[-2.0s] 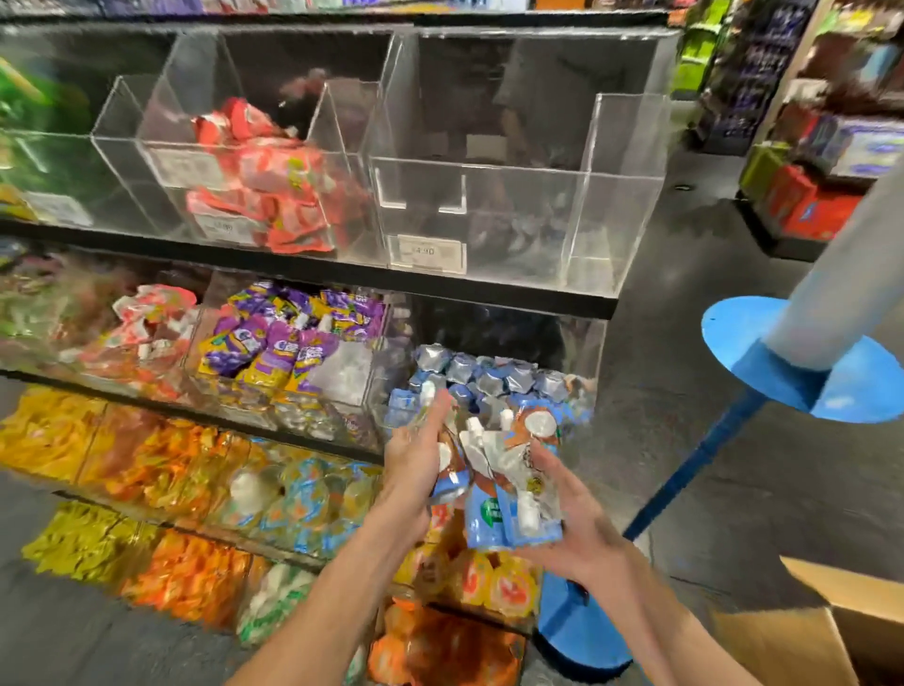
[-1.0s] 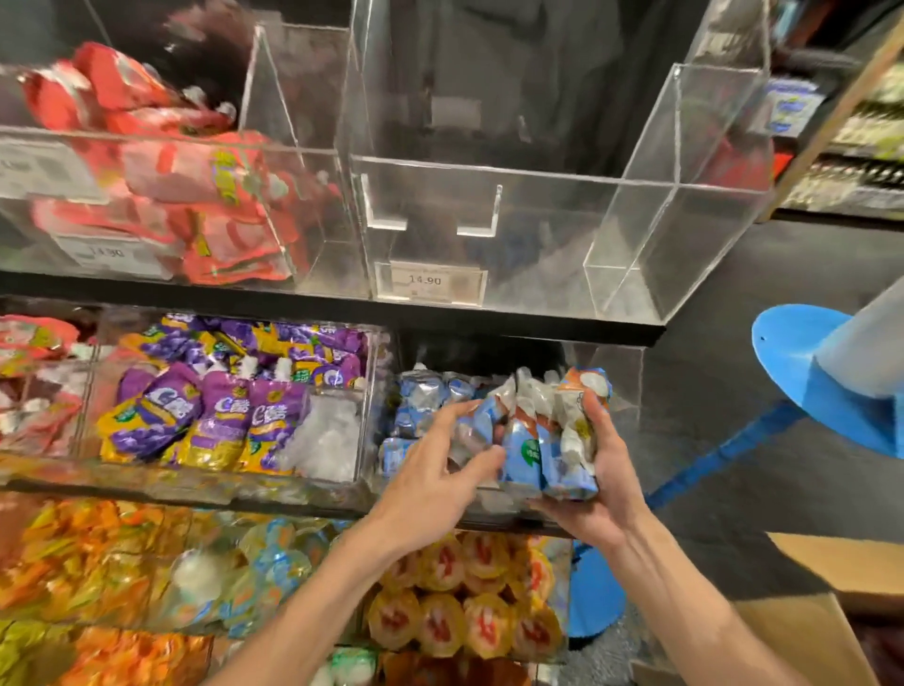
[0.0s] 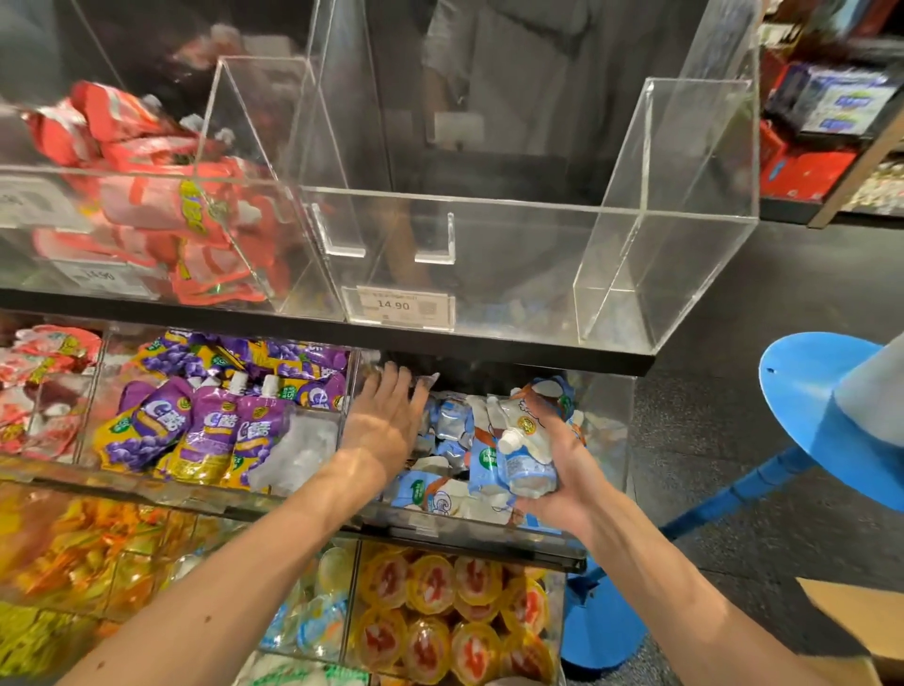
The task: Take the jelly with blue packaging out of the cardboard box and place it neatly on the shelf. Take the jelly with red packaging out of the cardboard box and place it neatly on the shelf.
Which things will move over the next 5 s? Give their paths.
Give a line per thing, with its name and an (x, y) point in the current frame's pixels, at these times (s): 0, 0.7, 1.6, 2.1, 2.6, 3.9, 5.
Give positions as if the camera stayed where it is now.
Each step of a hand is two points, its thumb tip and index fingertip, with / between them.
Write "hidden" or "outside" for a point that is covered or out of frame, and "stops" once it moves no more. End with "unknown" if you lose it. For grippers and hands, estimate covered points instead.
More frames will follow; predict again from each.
bunch of blue jelly pouches: (517, 450) (536, 430) (527, 424) (495, 433) (525, 414) hidden hidden
left hand: (412, 415)/(420, 370) (472, 437)/(455, 411) (530, 439)/(522, 414) (469, 435)/(457, 405) (497, 435)/(498, 395) outside outside
right hand: (520, 392)/(478, 421) (541, 376)/(502, 406) (501, 446)/(508, 452) (515, 467)/(550, 440) (525, 427)/(554, 421) outside outside

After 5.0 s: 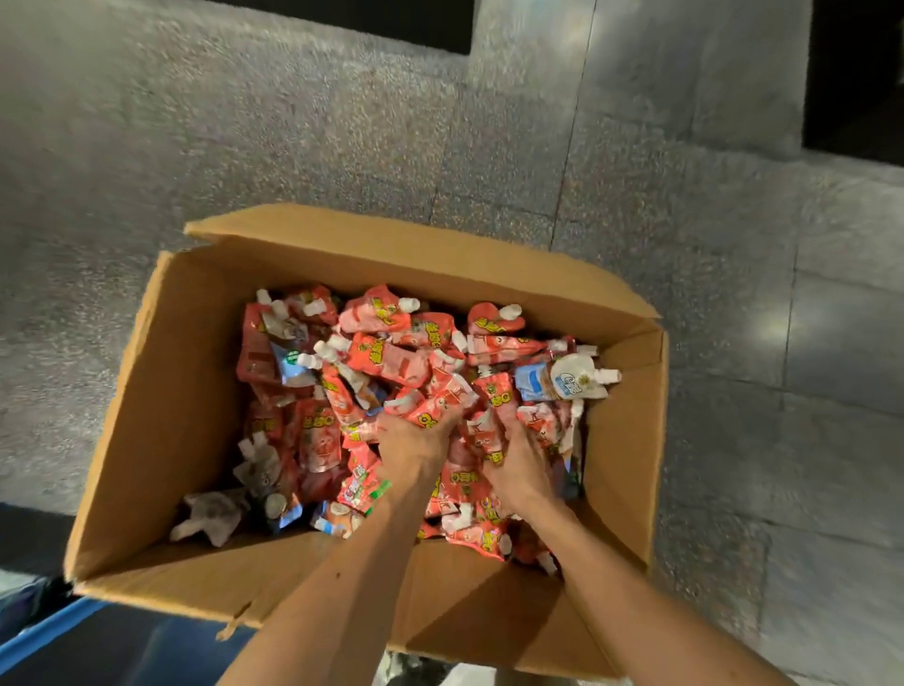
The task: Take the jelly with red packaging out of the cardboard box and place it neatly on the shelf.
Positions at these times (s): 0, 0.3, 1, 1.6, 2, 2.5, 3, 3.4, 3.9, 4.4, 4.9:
bunch of red jelly pouches: (459, 410) (453, 425) (397, 452) outside hidden hidden hidden hidden hidden hidden hidden
left hand: (462, 397)/(402, 424) (451, 429)/(419, 456) (371, 456)/(361, 466) outside unknown
right hand: (485, 464)/(510, 414) (471, 458)/(493, 431) (456, 446)/(476, 423) outside unknown

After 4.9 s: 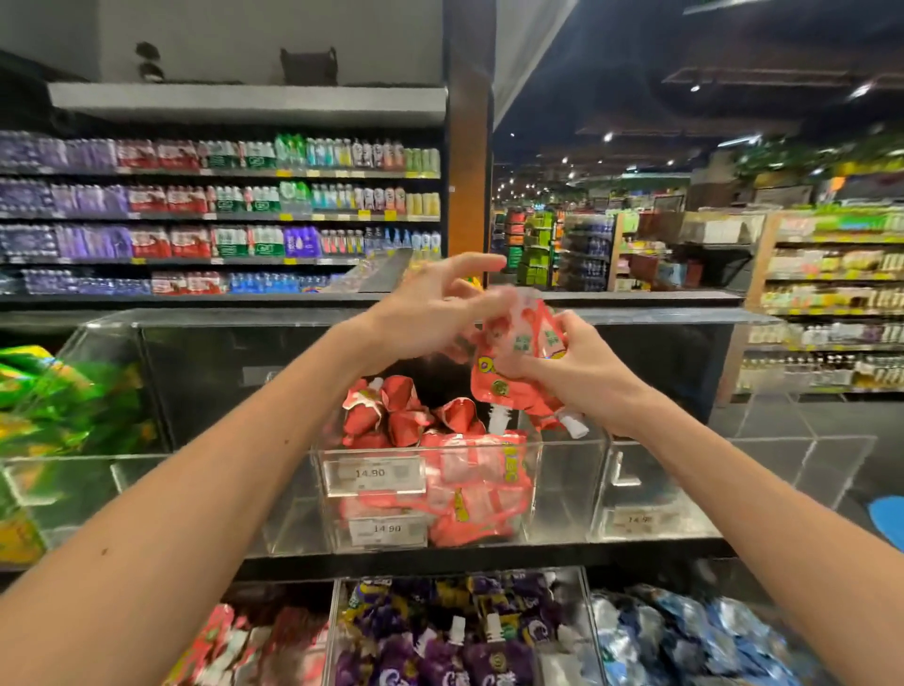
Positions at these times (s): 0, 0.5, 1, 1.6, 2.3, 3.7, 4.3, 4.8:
bunch of red jelly pouches: (520, 358) (569, 349) (597, 368) (555, 359) (537, 337) (492, 337) (478, 359) (482, 402)
left hand: (513, 299)/(508, 267) (487, 300)/(479, 270) (501, 417)/(498, 373) (515, 319)/(524, 335) (458, 321)/(441, 271) (449, 389)/(451, 378) (471, 357)/(473, 341) (480, 382)/(477, 383)
right hand: (493, 360)/(520, 333) (552, 343)/(585, 332) (563, 349)/(593, 340) (535, 323)/(544, 333) (516, 312)/(537, 311) (484, 316)/(480, 304) (484, 371)/(488, 345) (496, 392)/(492, 383)

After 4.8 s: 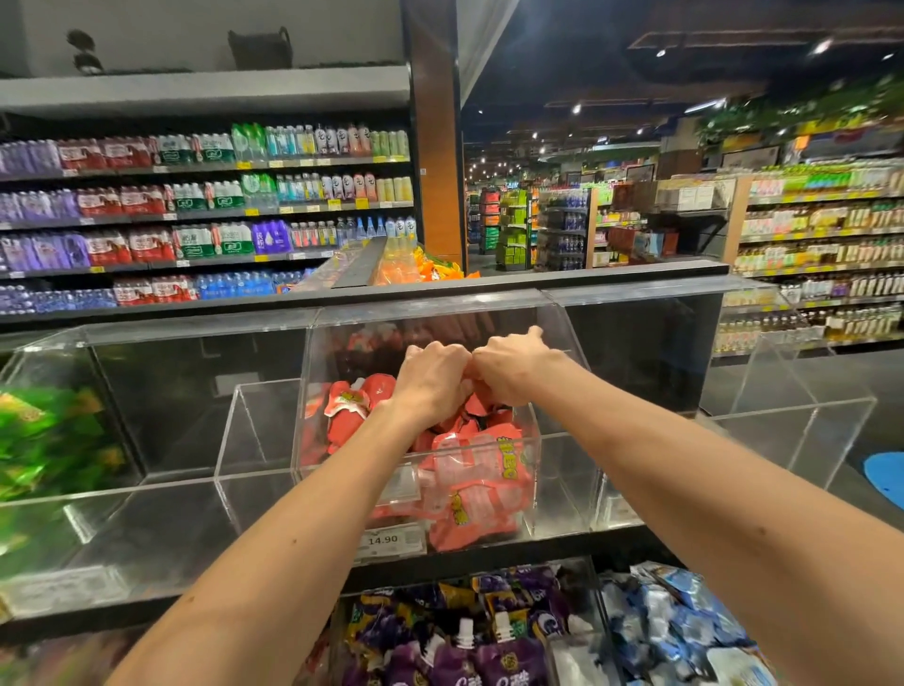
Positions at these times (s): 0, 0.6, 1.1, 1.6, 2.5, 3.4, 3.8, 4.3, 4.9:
bunch of red jelly pouches: (473, 396) (466, 417) hidden hidden hidden hidden hidden hidden hidden
left hand: (469, 375)/(466, 376) (450, 367)/(463, 356) outside outside outside outside outside outside outside
right hand: (487, 385)/(482, 375) (480, 382)/(475, 370) outside unknown

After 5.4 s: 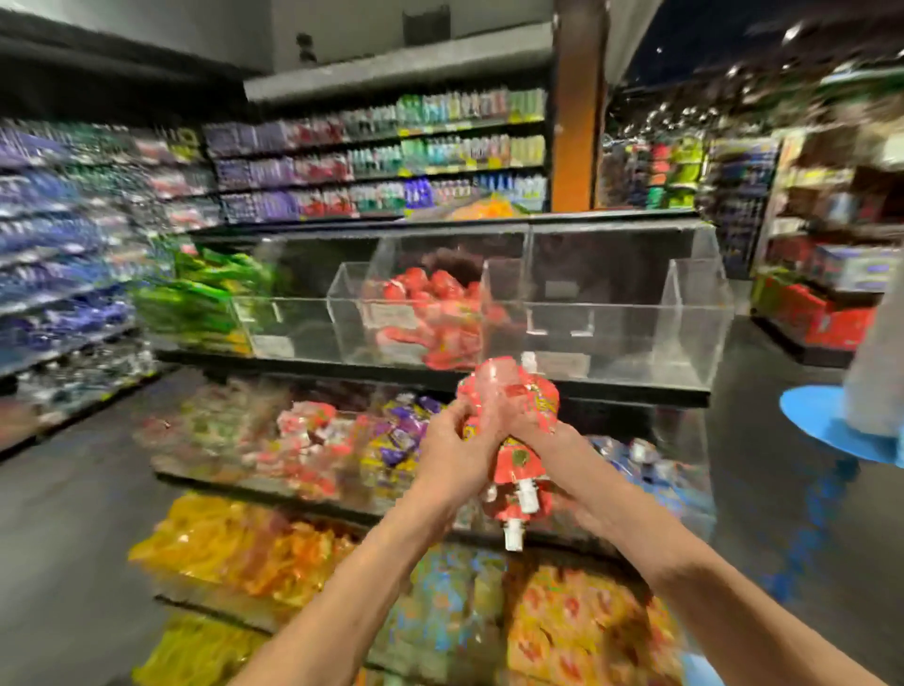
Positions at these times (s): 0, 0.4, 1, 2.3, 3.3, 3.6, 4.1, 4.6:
bunch of red jelly pouches: (511, 431) (437, 354) (427, 275) (529, 240) (490, 213) (484, 218) (488, 206) (517, 217)
left hand: (519, 401)/(510, 413) (417, 354)/(432, 348) (409, 269)/(410, 244) (498, 261)/(502, 281) (456, 242)/(477, 217) (463, 219)/(468, 233) (458, 222)/(452, 203) (499, 272)/(496, 252)
right hand: (494, 412)/(481, 422) (420, 340)/(414, 352) (420, 260)/(421, 272) (514, 230)/(522, 241) (487, 189)/(479, 213) (473, 193)/(469, 218) (471, 200)/(480, 211) (499, 212)/(508, 222)

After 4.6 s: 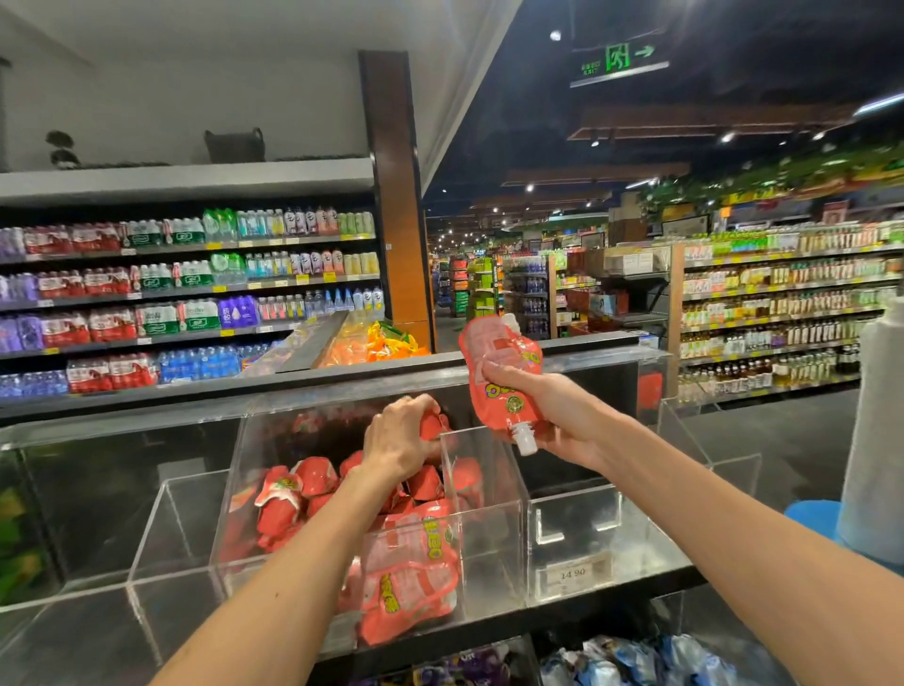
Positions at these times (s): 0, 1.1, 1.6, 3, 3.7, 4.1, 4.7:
bunch of red jelly pouches: (503, 376) (422, 402) (416, 407) (415, 397) (297, 444) (295, 466) hidden
left hand: (451, 441)/(436, 410) (394, 359)/(418, 381) (382, 357)/(357, 377) (381, 362)/(392, 361) (309, 443)/(301, 424) (297, 461)/(282, 437) outside
right hand: (482, 373)/(480, 381) (413, 388)/(395, 409) (411, 392)/(409, 405) (393, 408)/(387, 393) (280, 453)/(308, 431) (280, 473)/(303, 446) outside

